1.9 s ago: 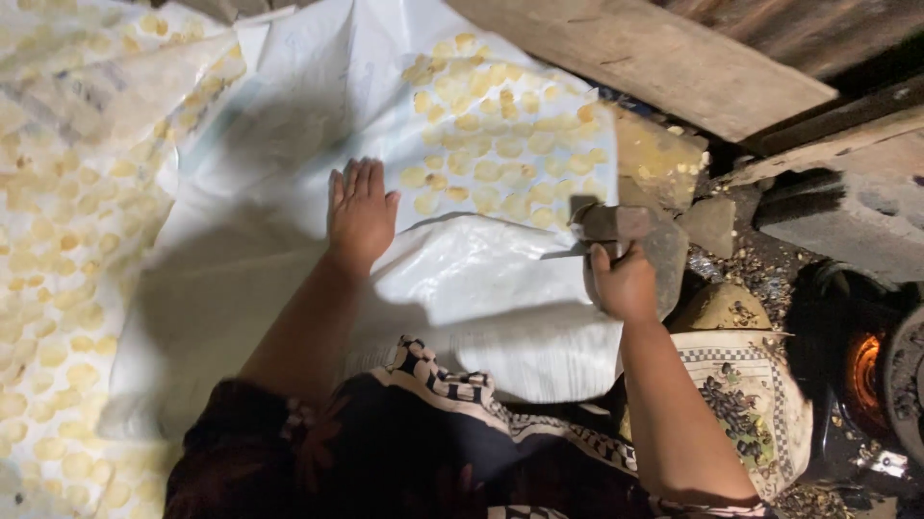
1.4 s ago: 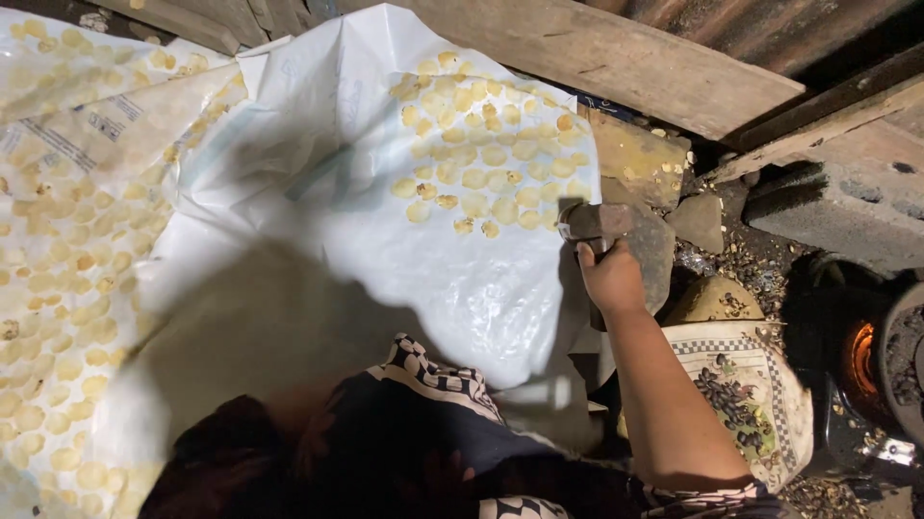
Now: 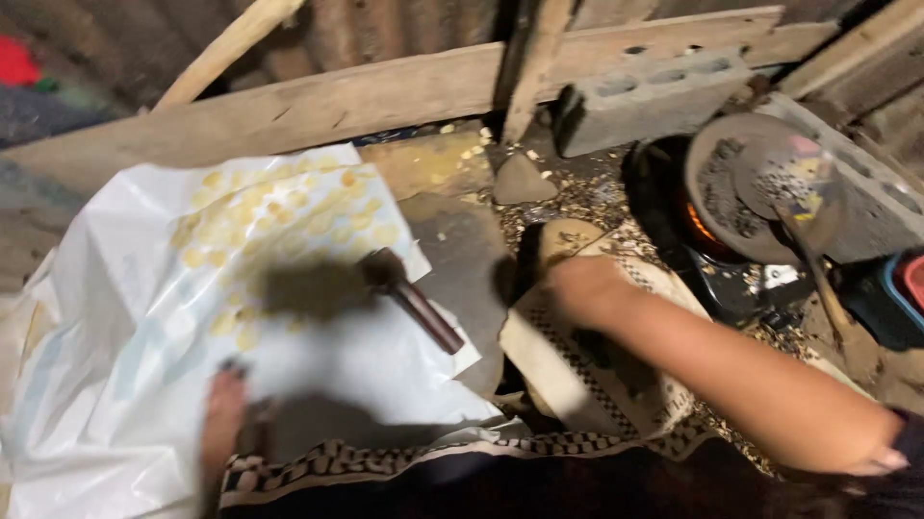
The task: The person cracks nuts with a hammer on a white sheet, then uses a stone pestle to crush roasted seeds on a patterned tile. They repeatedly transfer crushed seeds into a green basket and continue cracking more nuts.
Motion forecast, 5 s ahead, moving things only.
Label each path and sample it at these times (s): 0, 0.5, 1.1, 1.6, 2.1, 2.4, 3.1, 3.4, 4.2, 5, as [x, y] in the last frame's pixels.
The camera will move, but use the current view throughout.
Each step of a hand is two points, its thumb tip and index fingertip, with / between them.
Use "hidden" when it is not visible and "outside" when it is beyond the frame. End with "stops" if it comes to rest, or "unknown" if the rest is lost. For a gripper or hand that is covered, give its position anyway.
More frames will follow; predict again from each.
perforated metal skimmer with wooden handle: [790, 223] [819, 223] [806, 242] [864, 216] [778, 234] [831, 215] [834, 223] [772, 231] [747, 212] [747, 212]
round grey pounding stone: [755, 392] [755, 392] [755, 392] [755, 392] [755, 392] [755, 392] [755, 392] [755, 392] [722, 353] [718, 313]
left hand: [264, 419]/[241, 383] [265, 471]/[284, 447] [343, 397]/[339, 392] [363, 401]/[344, 370] [354, 404]/[335, 372] [356, 402]/[336, 370] [364, 398]/[337, 372] [440, 399]/[425, 346] [636, 326]/[649, 314] [629, 323]/[630, 313]
right hand: [548, 294]/[560, 291] [803, 294]/[795, 291] [787, 293]/[777, 284] [829, 302]/[833, 275] [773, 287]/[764, 272] [805, 305]/[815, 272] [825, 293]/[830, 275] [795, 299]/[798, 284] [708, 374]/[720, 345] [699, 322]/[707, 299]

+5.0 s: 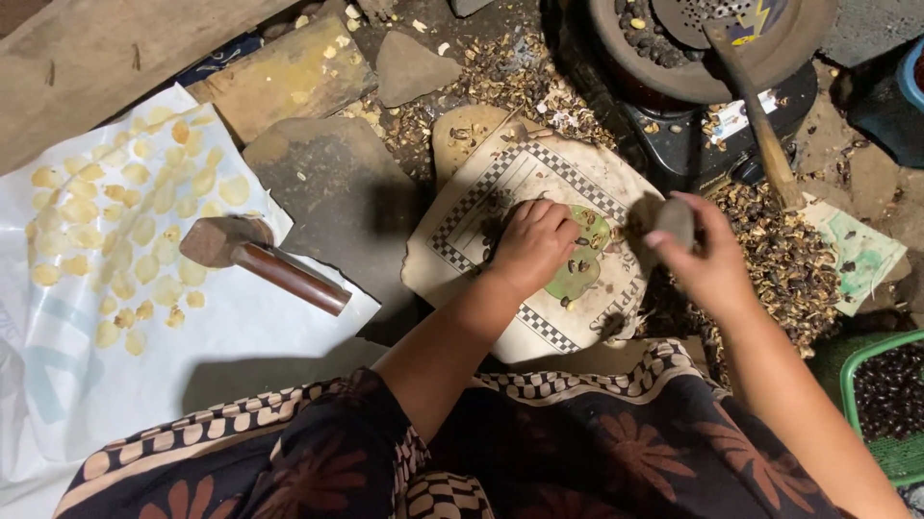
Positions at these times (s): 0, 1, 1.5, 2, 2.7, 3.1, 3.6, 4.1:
round grey pounding stone: [671, 226] [592, 236] [583, 215] [584, 240] [560, 232] [547, 224] [547, 223] [537, 217]
left hand: [572, 242]/[570, 230] [537, 230]/[540, 215] [535, 232]/[532, 217] [551, 240]/[549, 225] [533, 231]/[530, 218] [530, 234]/[529, 211] [527, 230]/[524, 216] [517, 229]/[512, 215]
right hand: [653, 235]/[670, 196] [590, 258]/[596, 220] [579, 241]/[590, 202] [591, 264]/[586, 225] [567, 250]/[572, 224] [560, 246]/[566, 204] [556, 253]/[561, 222] [544, 238]/[547, 200]

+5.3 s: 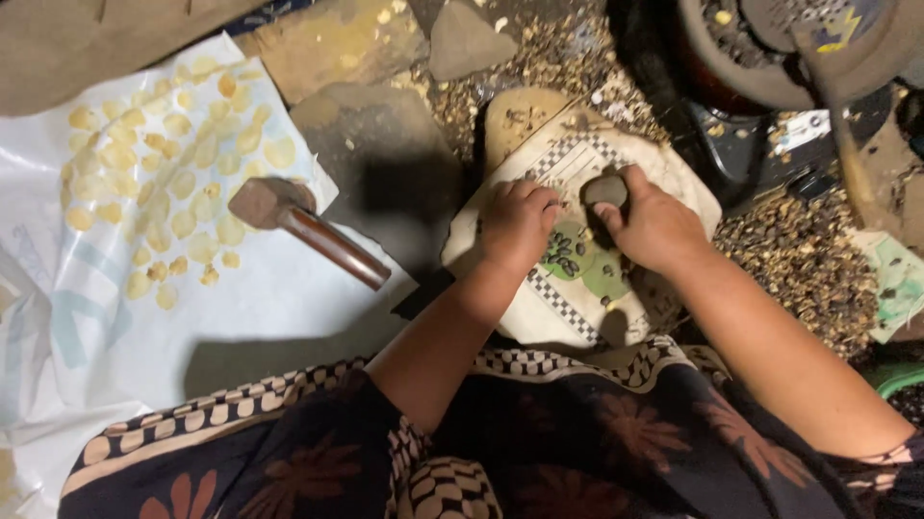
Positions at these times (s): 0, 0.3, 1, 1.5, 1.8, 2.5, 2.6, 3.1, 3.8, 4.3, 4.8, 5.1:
round grey pounding stone: [605, 192] [586, 196] [586, 190] [568, 184] [587, 189] [551, 200] [561, 185] [560, 203] [551, 195] [752, 261] [747, 290] [747, 290]
left hand: [554, 210]/[556, 197] [554, 198]/[559, 185] [550, 217]/[546, 203] [544, 215]/[539, 196] [537, 215]/[530, 200] [527, 209]/[532, 193] [528, 209]/[530, 192] [534, 209]/[533, 199] [523, 212]/[529, 200] [576, 218]/[569, 234] [597, 240]/[597, 238] [586, 234]/[590, 232]
right hand: [604, 210]/[622, 181] [586, 230]/[598, 196] [585, 215]/[588, 184] [577, 212]/[584, 172] [588, 209]/[600, 176] [554, 223]/[555, 192] [566, 213]/[570, 179] [569, 226]/[567, 189] [556, 215]/[564, 189] [737, 255]/[770, 265] [619, 284]/[620, 273] [637, 281]/[636, 269]

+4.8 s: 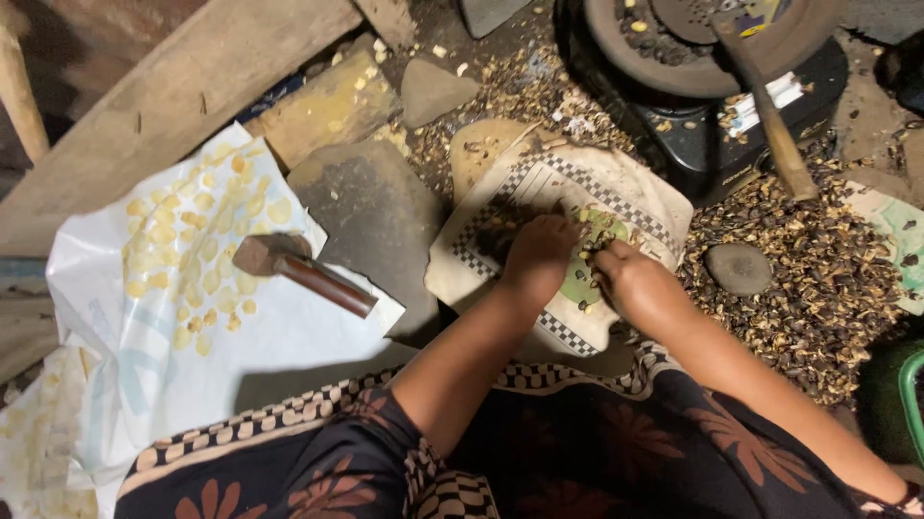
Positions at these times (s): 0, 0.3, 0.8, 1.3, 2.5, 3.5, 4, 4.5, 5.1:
left hand: [576, 239]/[576, 237] [565, 234]/[569, 231] [535, 227]/[542, 214] [519, 226]/[534, 220] [527, 220]/[524, 220] [522, 216]/[519, 220] [512, 227]/[511, 225] [532, 242]/[517, 236] [512, 199]/[510, 212]
right hand: [603, 279]/[603, 268] [625, 274]/[623, 262] [612, 244]/[613, 233] [590, 223]/[593, 211] [600, 218]/[599, 209] [567, 251]/[573, 242] [564, 246]/[565, 238] [555, 226]/[553, 220] [605, 294]/[603, 283]

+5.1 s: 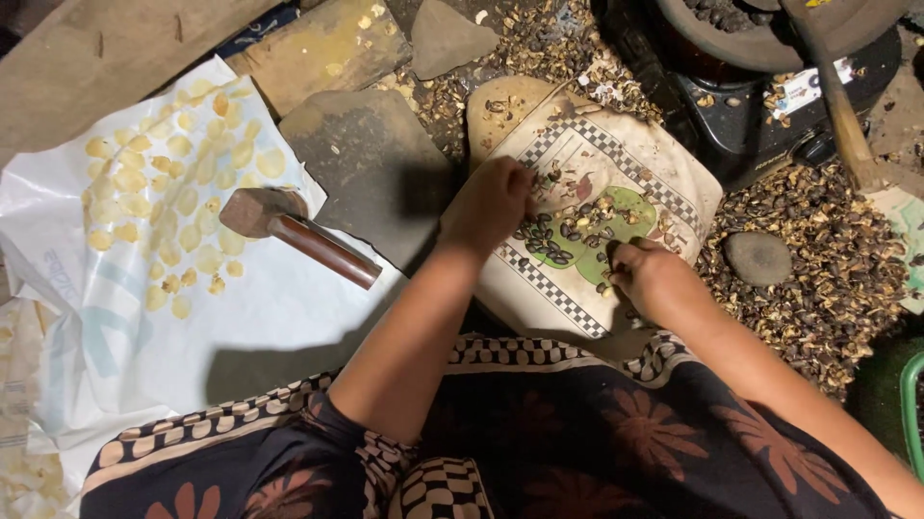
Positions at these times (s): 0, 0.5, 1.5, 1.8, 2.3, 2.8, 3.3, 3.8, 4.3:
metal hammer with brown handle: [293, 231] [293, 231] [293, 231] [293, 231] [293, 231] [293, 231] [288, 217] [328, 192] [238, 179]
handful of yellow shelled kernels: hidden hidden [582, 229] [571, 223] [581, 233] [194, 134] [242, 178] [270, 204] [288, 221]
left hand: [529, 175]/[524, 189] [532, 195]/[533, 194] [592, 195]/[604, 199] [572, 190]/[587, 191] [581, 201]/[603, 192] [115, 114]/[180, 104] [253, 221]/[248, 212] [267, 213]/[253, 215] [281, 182]/[264, 177]
right hand: [616, 280]/[614, 268] [613, 218]/[606, 216] [618, 227]/[599, 211] [612, 301]/[624, 274] [614, 253]/[636, 206] [409, 202]/[401, 183] [282, 211]/[314, 197] [321, 204]/[352, 184] [244, 177]/[242, 151]

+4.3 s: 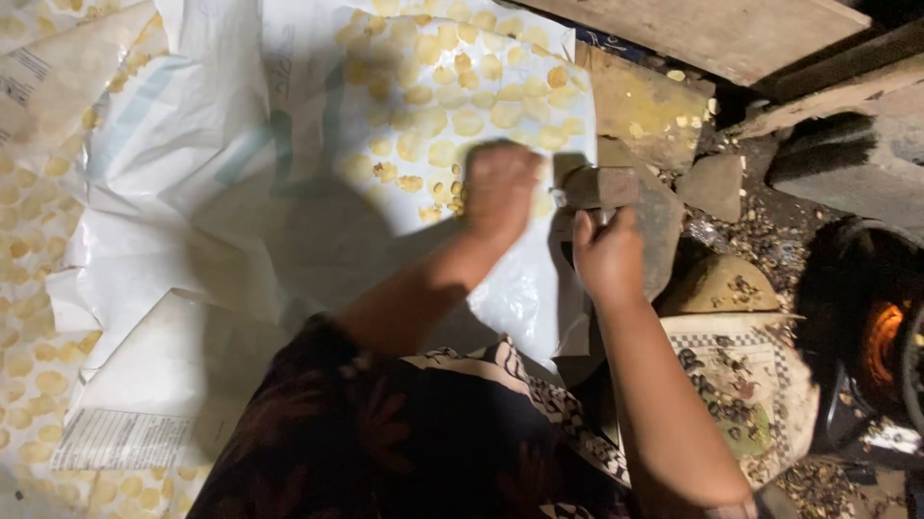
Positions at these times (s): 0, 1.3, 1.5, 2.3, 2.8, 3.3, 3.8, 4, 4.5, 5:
metal hammer with brown handle: [599, 206] [597, 229] [581, 253] [580, 215] [586, 212] [660, 208] [565, 214] [609, 210] [638, 216] [561, 219]
left hand: [539, 192]/[534, 175] [519, 232]/[522, 227] [512, 230]/[521, 219] [482, 201]/[482, 185] [467, 189]/[474, 181] [513, 210]/[518, 181] [476, 183]/[477, 156] [485, 186]/[488, 167] [501, 219]/[504, 218] [468, 208]/[469, 202]
right hand: [600, 207]/[617, 187] [583, 243]/[610, 251] [562, 260]/[590, 268] [561, 239]/[585, 237] [562, 236]/[594, 235] [628, 224]/[636, 220] [553, 240]/[572, 247] [570, 223]/[602, 235] [604, 230]/[619, 243] [546, 238]/[580, 239]

